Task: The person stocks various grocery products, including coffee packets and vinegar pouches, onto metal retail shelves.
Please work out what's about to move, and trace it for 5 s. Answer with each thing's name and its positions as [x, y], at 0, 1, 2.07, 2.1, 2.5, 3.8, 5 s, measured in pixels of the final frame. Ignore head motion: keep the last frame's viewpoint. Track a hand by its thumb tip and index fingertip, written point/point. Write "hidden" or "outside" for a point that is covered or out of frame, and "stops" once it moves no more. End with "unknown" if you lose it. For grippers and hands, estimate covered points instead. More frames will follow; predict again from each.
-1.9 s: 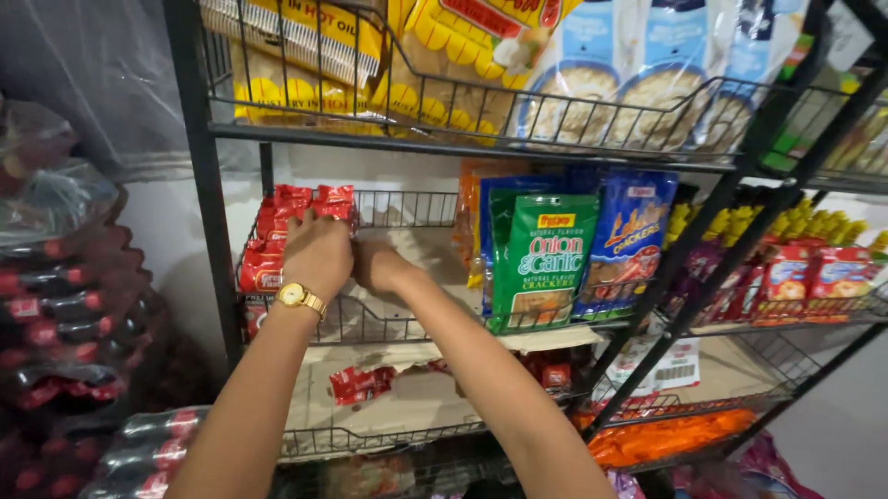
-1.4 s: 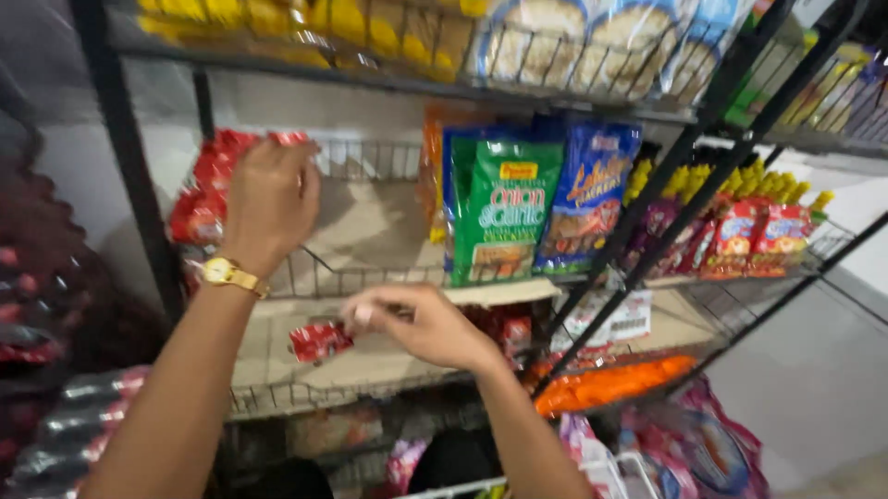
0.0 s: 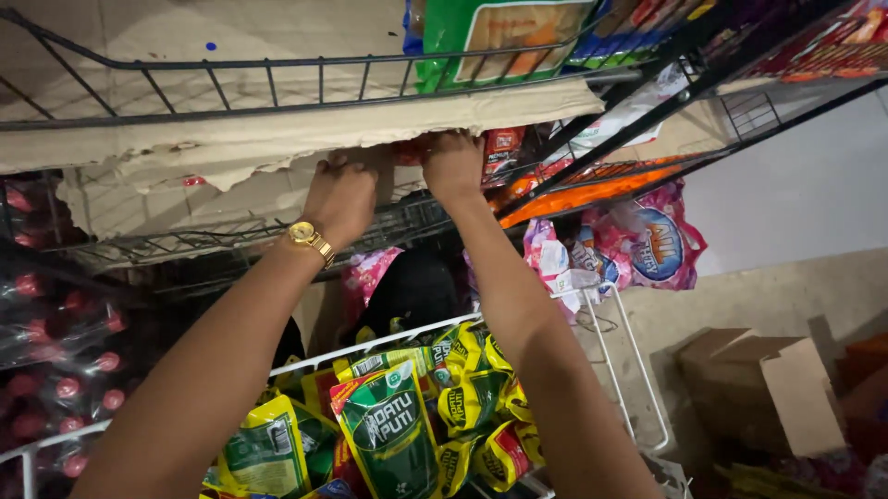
red coffee packet: [411, 150] [384, 151] [382, 155] [384, 153] outside outside outside
left hand: [366, 196]/[366, 193] [369, 172]/[350, 141] [360, 203]/[351, 133] [362, 205]/[349, 132] outside outside [272, 47]/[260, 53]
right hand: [427, 156]/[437, 144] [424, 145]/[413, 133] [391, 179]/[392, 126] [392, 175]/[391, 123] outside outside [422, 237]/[395, 232]

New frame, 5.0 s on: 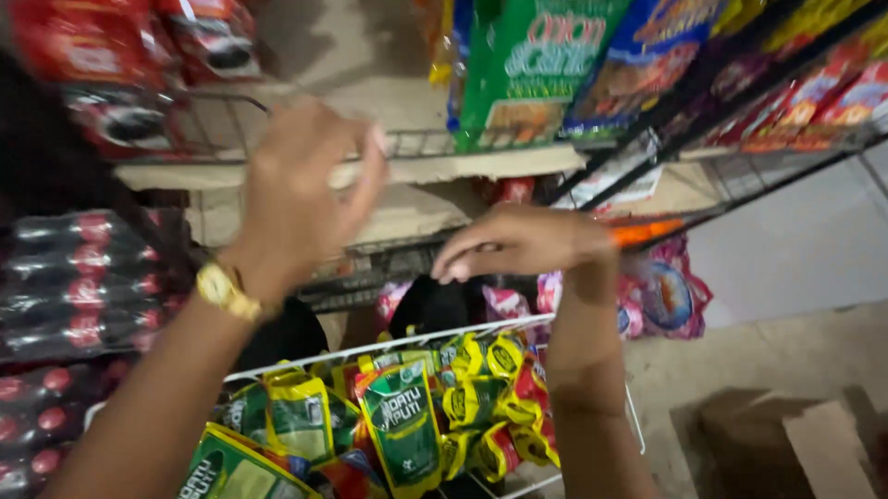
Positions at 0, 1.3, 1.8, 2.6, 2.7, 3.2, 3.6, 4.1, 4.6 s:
red coffee packet: hidden [500, 197] [480, 184] [472, 193] [468, 191] [475, 188] [471, 187] [500, 189] [475, 143]
left hand: [377, 144]/[368, 146] [471, 207]/[460, 209] [472, 198]/[450, 168] [458, 183]/[452, 185] [455, 179]/[452, 181] [459, 182]/[446, 183] [466, 188]/[461, 190] [469, 196]/[469, 191] [423, 168]/[404, 166]
right hand: [457, 273]/[436, 269] [523, 187]/[527, 177] [507, 180]/[511, 173] [494, 181]/[492, 181] [486, 186]/[484, 181] [482, 187]/[494, 178] [475, 194]/[491, 170] [496, 205]/[502, 172] [463, 164]/[478, 120]

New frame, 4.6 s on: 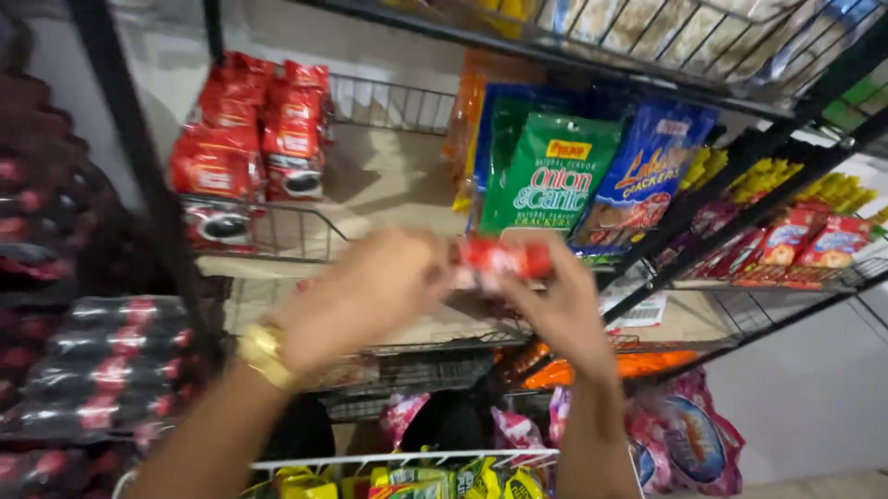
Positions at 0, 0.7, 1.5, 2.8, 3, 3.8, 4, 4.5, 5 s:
red coffee packet: [499, 262] [298, 154] [295, 156] hidden hidden hidden hidden hidden hidden
left hand: [452, 283]/[433, 280] [278, 151]/[281, 151] [280, 151]/[275, 152] [270, 283]/[269, 286] [288, 298]/[281, 305] unknown
right hand: [488, 280]/[502, 242] [319, 176]/[341, 141] [333, 178]/[335, 157] [381, 303]/[381, 307] [384, 300]/[384, 305] [365, 300]/[376, 292] [373, 293]/[381, 285] [374, 292]/[376, 274] [373, 297]/[383, 290]

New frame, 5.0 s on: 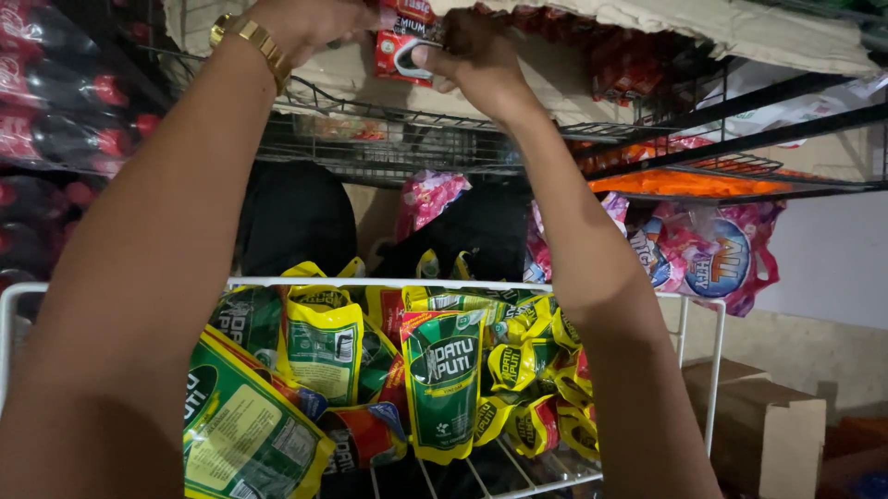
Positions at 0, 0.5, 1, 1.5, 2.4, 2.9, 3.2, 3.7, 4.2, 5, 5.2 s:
red coffee packet: [408, 42] [435, 68] outside outside outside stops
red coffee packet: [348, 2] [348, 2] [348, 2] [348, 2] [399, 7] [411, 9] [396, 26] [404, 28] [412, 31] [390, 25] [401, 25]
left hand: [392, 20]/[380, 26] [405, 81]/[405, 44] unknown
right hand: [418, 55]/[430, 43] [470, 75]/[451, 20] unknown

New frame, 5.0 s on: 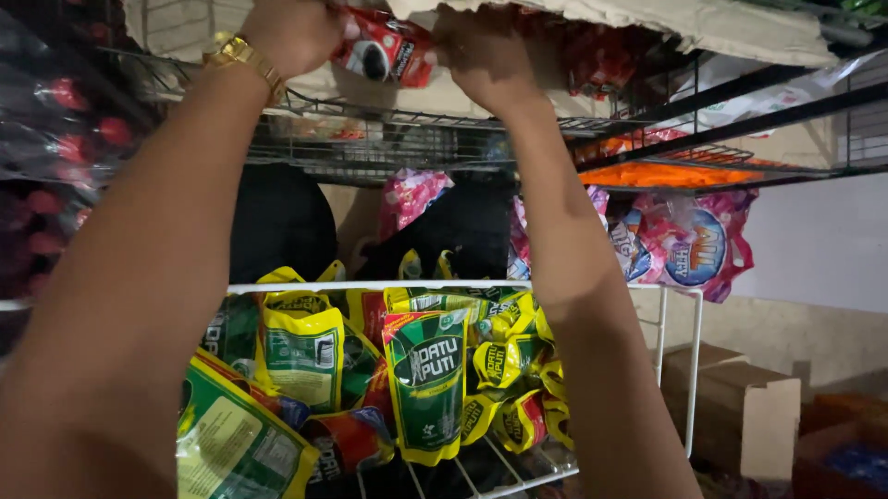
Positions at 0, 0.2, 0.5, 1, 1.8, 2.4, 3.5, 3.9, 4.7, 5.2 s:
red coffee packet: [386, 50] [398, 51] [432, 54] [402, 49] [414, 52] [403, 53] [412, 42] [453, 67] outside outside
left hand: [350, 25]/[347, 20] [370, 33]/[374, 17] [382, 22]/[381, 21] [393, 26]/[380, 13] [387, 19]/[379, 9] [402, 32]/[395, 24] [391, 34]/[380, 32] [416, 88]/[420, 66] unknown
right hand: [430, 58]/[441, 36] [425, 71]/[446, 21] [449, 36]/[447, 27] [436, 34]/[426, 26] [422, 53]/[432, 24] [439, 38]/[429, 25] [444, 51]/[440, 30] [484, 75]/[475, 33] unknown

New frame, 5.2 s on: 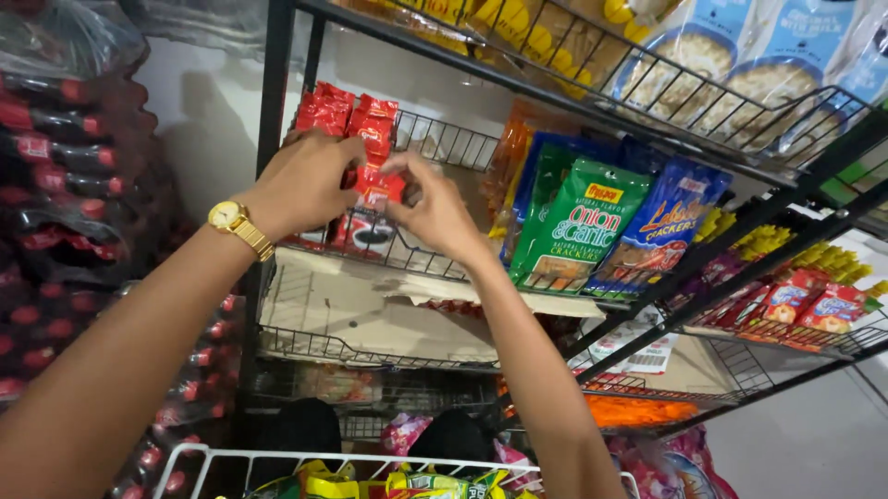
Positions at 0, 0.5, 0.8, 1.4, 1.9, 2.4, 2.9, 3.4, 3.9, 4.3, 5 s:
red coffee packet: [372, 211] [365, 220] [360, 222] [365, 211] [362, 165] [362, 165] [362, 165] [362, 165] hidden hidden hidden
left hand: [352, 197]/[353, 169] [343, 197]/[336, 183] [331, 190]/[331, 187] [354, 207]/[376, 181] [409, 231]/[410, 184] [405, 243]/[408, 196] [418, 379]/[412, 367] [397, 319]/[395, 319] [396, 331]/[398, 322] [393, 323]/[382, 327] [418, 312]/[412, 313]
right hand: [384, 205]/[387, 171] [398, 216]/[410, 180] [402, 236]/[382, 223] [413, 220]/[393, 201] [378, 167]/[378, 158] [411, 152]/[400, 133] [442, 407]/[429, 408] [430, 311]/[431, 307] [417, 326]/[418, 327] [444, 315]/[453, 322] [436, 313]/[429, 318]

